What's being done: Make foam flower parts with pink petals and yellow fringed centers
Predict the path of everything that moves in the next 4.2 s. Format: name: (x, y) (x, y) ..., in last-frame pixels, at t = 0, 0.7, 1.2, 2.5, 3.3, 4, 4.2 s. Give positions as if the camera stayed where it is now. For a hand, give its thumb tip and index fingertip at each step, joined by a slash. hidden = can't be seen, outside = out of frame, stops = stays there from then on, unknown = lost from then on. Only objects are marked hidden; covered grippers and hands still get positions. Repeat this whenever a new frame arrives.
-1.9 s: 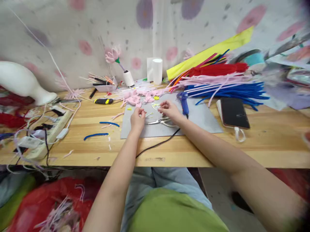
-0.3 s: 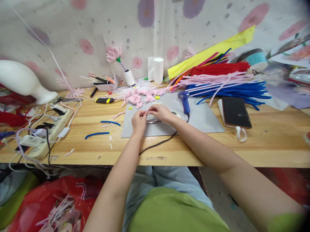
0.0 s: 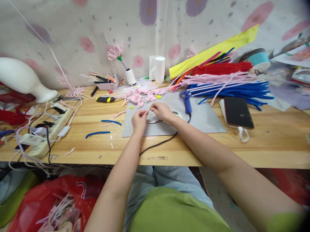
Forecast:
blue hot glue gun: (186, 99) (186, 99) (184, 92) (167, 110) (167, 110) (185, 96) (188, 96)
thin flower stem stick: (148, 111) (148, 114) (150, 113) (150, 113) (149, 113) (139, 106) (131, 101)
left hand: (147, 111)/(147, 112) (147, 112)/(147, 113) (149, 114)/(149, 115) (149, 114)/(149, 115) (149, 113)/(149, 115) (140, 106)/(139, 107) (135, 101)/(134, 102)
right hand: (151, 109)/(151, 111) (186, 107)/(193, 104) (177, 101)/(178, 99) (163, 115)/(166, 114) (163, 115)/(166, 113) (178, 102)/(181, 102) (182, 101)/(186, 102)

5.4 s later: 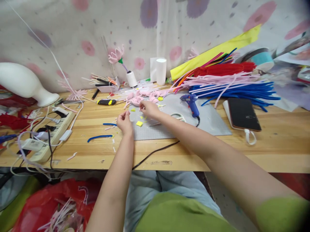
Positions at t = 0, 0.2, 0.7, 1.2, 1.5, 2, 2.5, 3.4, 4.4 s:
small yellow fringed foam strip: (133, 110) (133, 110) (137, 112) (139, 113) (143, 109) (153, 115) (153, 115) (153, 114) (155, 111)
thin flower stem stick: (126, 107) (126, 107) (126, 107) (129, 111) (138, 112) (150, 116) (150, 116) (150, 115) (142, 112)
left hand: (127, 111)/(127, 112) (126, 111)/(126, 112) (127, 111)/(127, 112) (130, 111)/(131, 112) (138, 113)/(137, 114) (149, 116)/(149, 118) (149, 116)/(149, 120) (149, 117)/(150, 116) (142, 114)/(142, 114)
right hand: (142, 110)/(139, 108) (136, 109)/(132, 105) (138, 113)/(138, 106) (139, 114)/(141, 110) (144, 111)/(145, 106) (156, 116)/(157, 110) (154, 116)/(157, 110) (155, 114)/(157, 109) (156, 111)/(159, 107)

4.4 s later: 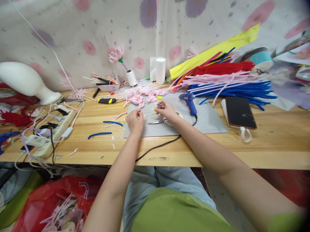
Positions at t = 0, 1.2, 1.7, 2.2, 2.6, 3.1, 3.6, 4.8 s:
thin flower stem stick: (141, 111) (135, 97) hidden hidden hidden hidden hidden hidden
left hand: (141, 112)/(142, 112) (139, 99)/(138, 99) (148, 109)/(145, 109) (151, 112)/(149, 113) (152, 112)/(149, 114) (152, 112)/(149, 114) (152, 111)/(150, 114) (150, 111)/(141, 109)
right hand: (155, 110)/(158, 106) (153, 110)/(156, 107) (154, 110)/(157, 107) (156, 115)/(155, 109) (156, 116)/(154, 110) (154, 116)/(153, 110) (155, 116)/(154, 110) (150, 116)/(154, 108)

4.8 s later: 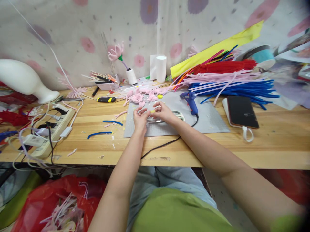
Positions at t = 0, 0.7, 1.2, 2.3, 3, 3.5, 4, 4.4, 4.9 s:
left hand: (150, 110)/(141, 108) (149, 108)/(146, 109) (152, 110)/(146, 108) (153, 111)/(146, 108) (152, 110)/(144, 108) (153, 110)/(144, 107) (153, 109)/(142, 108) (153, 107)/(143, 106) (153, 109)/(146, 104)

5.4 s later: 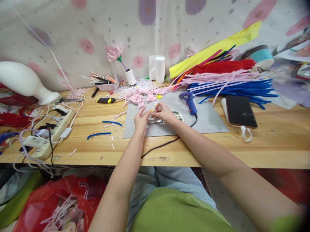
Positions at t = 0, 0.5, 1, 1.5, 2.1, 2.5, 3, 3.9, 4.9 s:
blue hot glue gun: (189, 100) (189, 100) (189, 100) (189, 100) (189, 100) (189, 100) (189, 100) (188, 99) (168, 110)
left hand: (152, 110)/(146, 106) (151, 112)/(146, 107) (151, 111)/(146, 106) (151, 110)/(141, 110) (152, 109)/(141, 110) (151, 110)/(142, 110) (152, 109)/(147, 108) (150, 110)/(142, 109) (149, 110)/(145, 109)
right hand: (150, 114)/(156, 108) (152, 110)/(157, 105) (151, 110)/(157, 106) (151, 111)/(156, 106) (153, 109)/(157, 105) (150, 114)/(155, 106) (150, 112)/(156, 107) (187, 114)/(195, 116) (164, 116)/(165, 115)

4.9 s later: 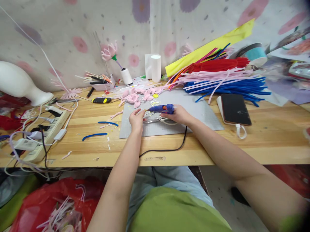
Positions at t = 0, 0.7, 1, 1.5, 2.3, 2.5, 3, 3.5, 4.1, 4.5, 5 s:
blue hot glue gun: (164, 109) (163, 109) (163, 109) (166, 106) (183, 96) (182, 96) (184, 96) (184, 97) stops
small yellow fringed foam strip: (146, 110) (145, 110) (146, 110) (147, 111) (147, 111) (147, 111) (139, 107) (139, 102) (156, 108) (152, 108) (150, 111)
left hand: (146, 109)/(142, 109) (146, 110)/(142, 109) (146, 110)/(142, 109) (147, 110)/(143, 109) (148, 110)/(140, 108) (147, 110)/(139, 108) (139, 107)/(130, 108) (141, 101)/(132, 101) (160, 109)/(150, 99) (155, 111)/(147, 99) (147, 112)/(140, 103)
right hand: (160, 115)/(161, 114) (159, 115)/(161, 114) (159, 115)/(161, 114) (161, 113)/(162, 110) (174, 99)/(178, 105) (175, 99)/(178, 105) (178, 100)/(182, 101) (180, 107)/(189, 97) (158, 107)/(163, 103) (152, 108)/(158, 103) (153, 105)/(160, 101)

